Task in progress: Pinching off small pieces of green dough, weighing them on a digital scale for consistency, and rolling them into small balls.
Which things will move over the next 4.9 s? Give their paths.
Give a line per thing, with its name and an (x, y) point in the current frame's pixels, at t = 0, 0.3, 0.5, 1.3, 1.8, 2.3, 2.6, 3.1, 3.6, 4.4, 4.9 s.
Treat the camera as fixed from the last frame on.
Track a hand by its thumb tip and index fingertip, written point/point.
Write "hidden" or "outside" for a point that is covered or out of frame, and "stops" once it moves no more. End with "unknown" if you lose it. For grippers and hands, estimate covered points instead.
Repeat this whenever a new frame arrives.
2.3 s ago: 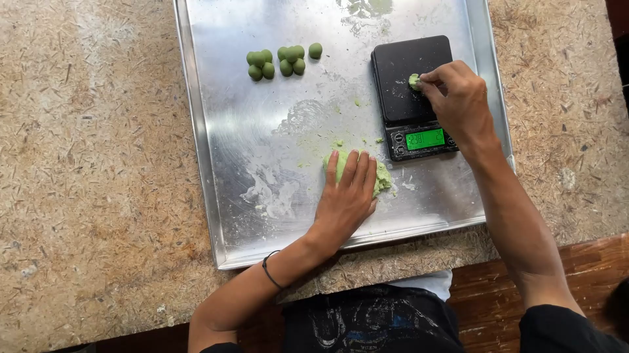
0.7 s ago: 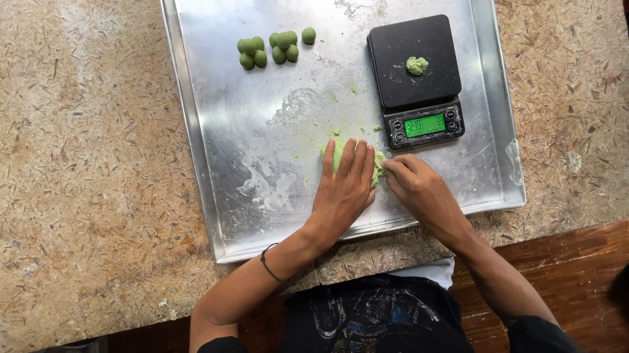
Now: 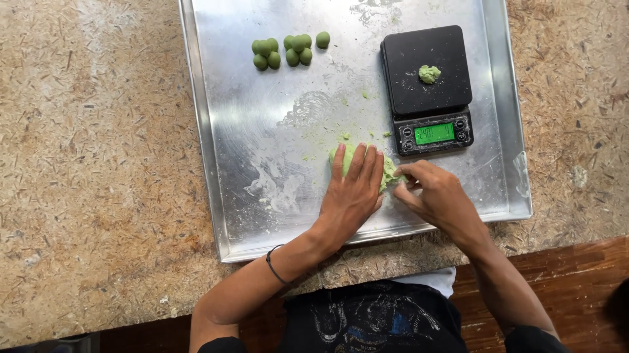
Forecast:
right hand: (399, 184)/(400, 176) (408, 161)/(407, 148) (442, 78)/(462, 48) (433, 84)/(434, 82) (394, 182)/(395, 167) (394, 180)/(393, 171) (399, 180)/(400, 170) (442, 71)/(444, 53) (435, 81)/(432, 68) (494, 49)/(475, 61) (483, 49)/(474, 67)

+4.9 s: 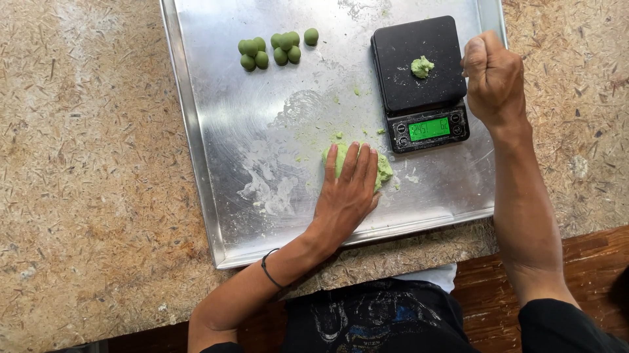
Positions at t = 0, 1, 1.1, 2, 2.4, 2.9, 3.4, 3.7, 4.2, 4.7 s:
right hand: (476, 42)/(467, 61) (388, 183)/(389, 175) (389, 184)/(389, 176) (451, 100)/(447, 95) (423, 64)/(439, 42) (415, 95)/(416, 86) (388, 185)/(390, 179) (386, 184)/(391, 179) (428, 83)/(431, 76) (421, 70)/(427, 62)

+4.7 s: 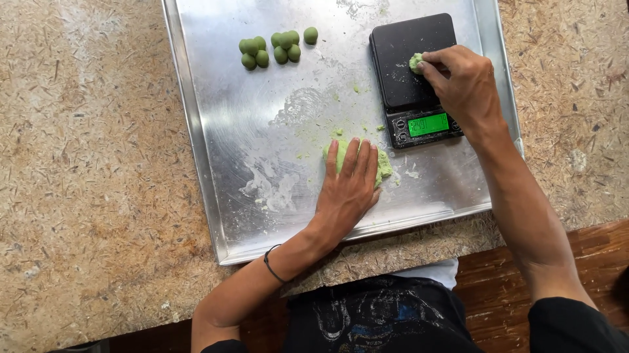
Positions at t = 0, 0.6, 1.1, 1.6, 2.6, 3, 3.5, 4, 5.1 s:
small piece of green dough: (418, 63) (425, 62) (422, 73) (422, 73) (414, 79) (424, 73) (425, 78) (406, 98) (387, 89)
left hand: (380, 192)/(374, 146) (380, 191)/(374, 146) (377, 189)/(373, 150) (376, 191)/(374, 150) (375, 189)/(376, 152) (376, 190)/(376, 153) (377, 191)/(375, 154) (382, 192)/(380, 149) (391, 112)/(398, 63)
right hand: (420, 66)/(425, 59) (429, 85)/(432, 58) (412, 110)/(417, 102) (383, 189)/(376, 172) (404, 86)/(411, 74) (411, 74)/(412, 64) (422, 74)/(415, 80) (398, 103)/(391, 83) (375, 111)/(368, 80)

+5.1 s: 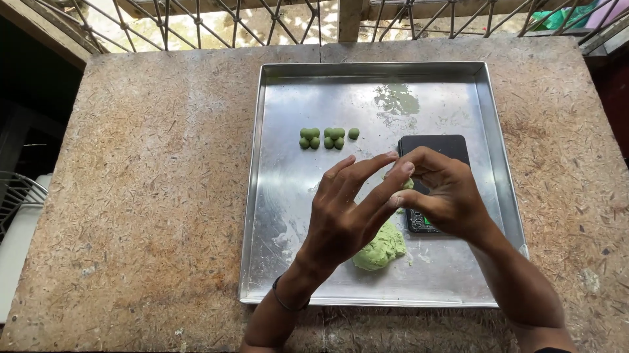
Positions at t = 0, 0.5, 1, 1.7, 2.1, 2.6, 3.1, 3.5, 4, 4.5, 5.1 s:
small piece of green dough: (405, 182) (399, 196) (409, 198) (411, 234) (418, 220) (396, 209) (407, 207) (400, 211) (391, 212) (396, 222) (400, 225)
left hand: (404, 197)/(410, 169) (393, 203)/(405, 183) (410, 220)/(408, 181) (395, 245)/(407, 226) (404, 232)/(422, 209) (388, 218)/(396, 194) (399, 216)/(410, 189) (405, 235)/(414, 183) (399, 226)/(402, 199) (401, 235)/(413, 210) (400, 245)/(413, 208)
right hand: (395, 196)/(393, 174) (392, 198)/(379, 195) (398, 199)/(391, 213) (396, 254)/(402, 241) (391, 226)/(399, 247) (394, 222)/(398, 232) (394, 207)/(403, 216) (396, 207)/(404, 224) (394, 208)/(400, 243) (396, 224)/(398, 248) (409, 238)/(394, 239)

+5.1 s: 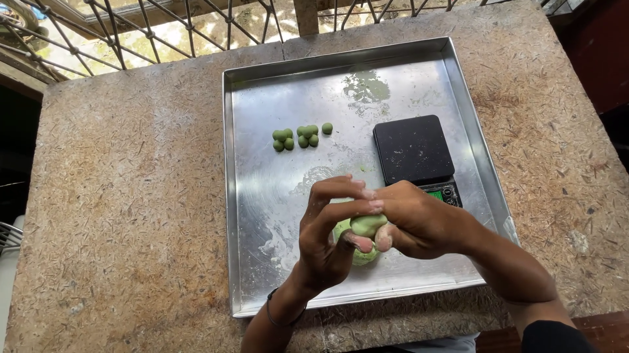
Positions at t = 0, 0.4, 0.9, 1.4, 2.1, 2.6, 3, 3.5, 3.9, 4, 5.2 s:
small piece of green dough: (368, 225) (383, 233) (350, 248) (372, 244) (343, 242) (373, 228) (381, 223) (357, 235) (386, 230) (388, 234) (361, 253)
left hand: (366, 248)/(378, 205) (367, 232)/(389, 214) (374, 253)/(385, 223) (354, 255)/(397, 221) (328, 245)/(365, 249) (352, 234)/(387, 188) (389, 260)/(382, 196) (342, 221)/(380, 236) (376, 278)/(395, 200) (396, 268)/(389, 203) (363, 261)/(383, 240)
right hand: (378, 237)/(368, 237) (385, 261)/(371, 227) (368, 245)/(367, 242) (365, 263)/(343, 236) (376, 257)/(321, 237) (359, 245)/(351, 241) (371, 232)/(385, 241) (358, 258)/(359, 237) (383, 238)/(381, 239) (381, 245)/(382, 247) (381, 272)/(374, 254)

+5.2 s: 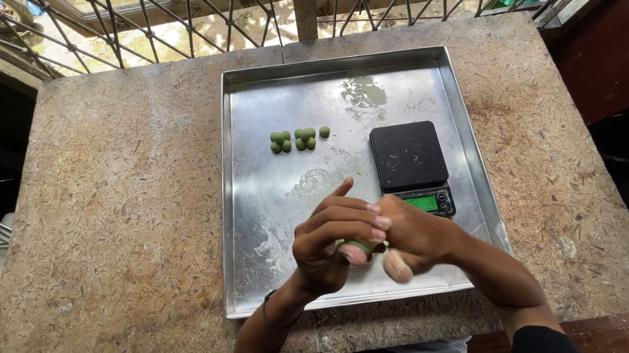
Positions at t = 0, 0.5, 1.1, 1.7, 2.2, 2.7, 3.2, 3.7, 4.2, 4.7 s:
small piece of green dough: (358, 247) (345, 237) (330, 226) (361, 228) (356, 223) (345, 231) (359, 244) (376, 239) (352, 226) (349, 210)
left hand: (360, 255)/(379, 236) (335, 233)/(361, 231) (323, 241)/(343, 215) (357, 260)/(362, 221) (354, 241)/(355, 207) (330, 259)/(344, 214) (342, 239)/(370, 228) (376, 265)/(379, 219) (355, 245)/(358, 210) (344, 210)/(346, 207)
right hand: (378, 266)/(370, 251) (599, 350)/(596, 347) (359, 214)/(357, 209) (362, 233)/(354, 241) (360, 216)/(367, 234) (350, 239)/(357, 243) (354, 283)/(335, 235) (387, 246)/(384, 245) (366, 234)/(361, 237) (336, 239)/(363, 210)

